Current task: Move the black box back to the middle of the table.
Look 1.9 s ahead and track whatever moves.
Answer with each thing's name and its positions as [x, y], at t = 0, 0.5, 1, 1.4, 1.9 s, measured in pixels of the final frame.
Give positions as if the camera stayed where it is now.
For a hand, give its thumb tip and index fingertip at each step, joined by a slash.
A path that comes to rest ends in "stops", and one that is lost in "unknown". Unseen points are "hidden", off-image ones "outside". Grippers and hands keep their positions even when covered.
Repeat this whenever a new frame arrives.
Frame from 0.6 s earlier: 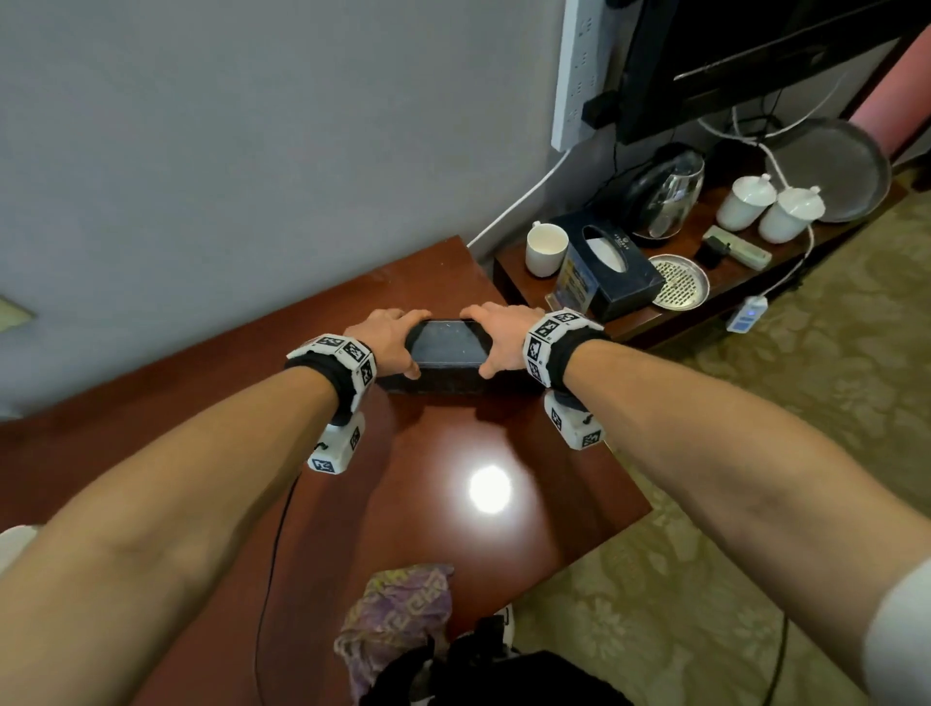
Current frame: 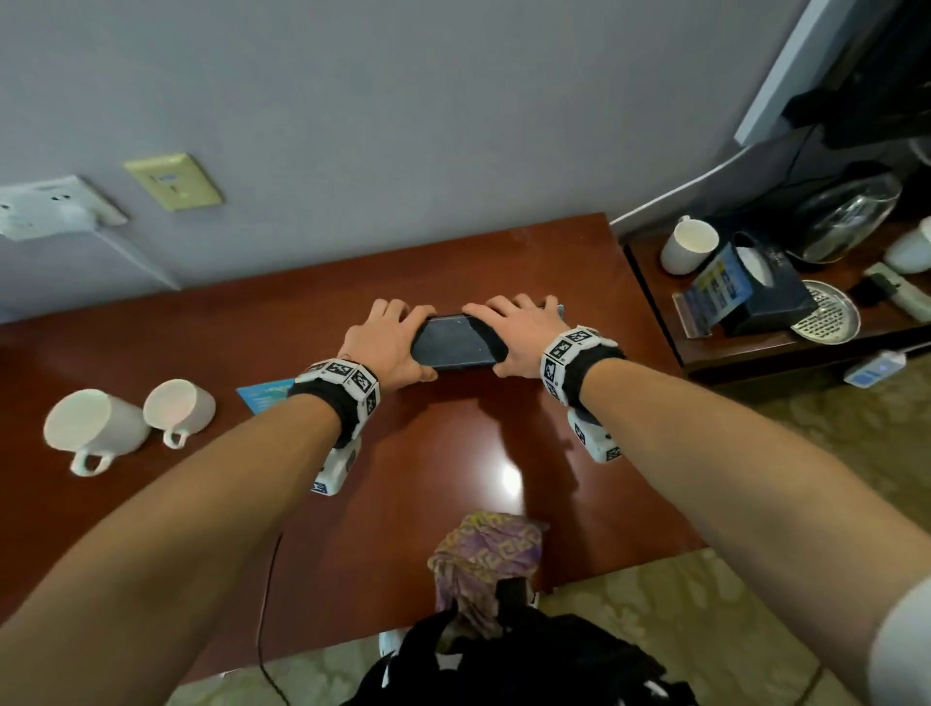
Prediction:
black rectangular tissue box: [463, 342] [466, 364] [469, 382] [461, 387] [416, 372]
left hand: [438, 371]/[431, 313] [439, 379]/[433, 335] [439, 425]/[429, 356] [433, 438]/[425, 356] [384, 425]/[379, 345]
right hand: [493, 371]/[466, 306] [466, 390]/[465, 335] [493, 370]/[514, 322] [509, 379]/[491, 332] [440, 364]/[442, 320]

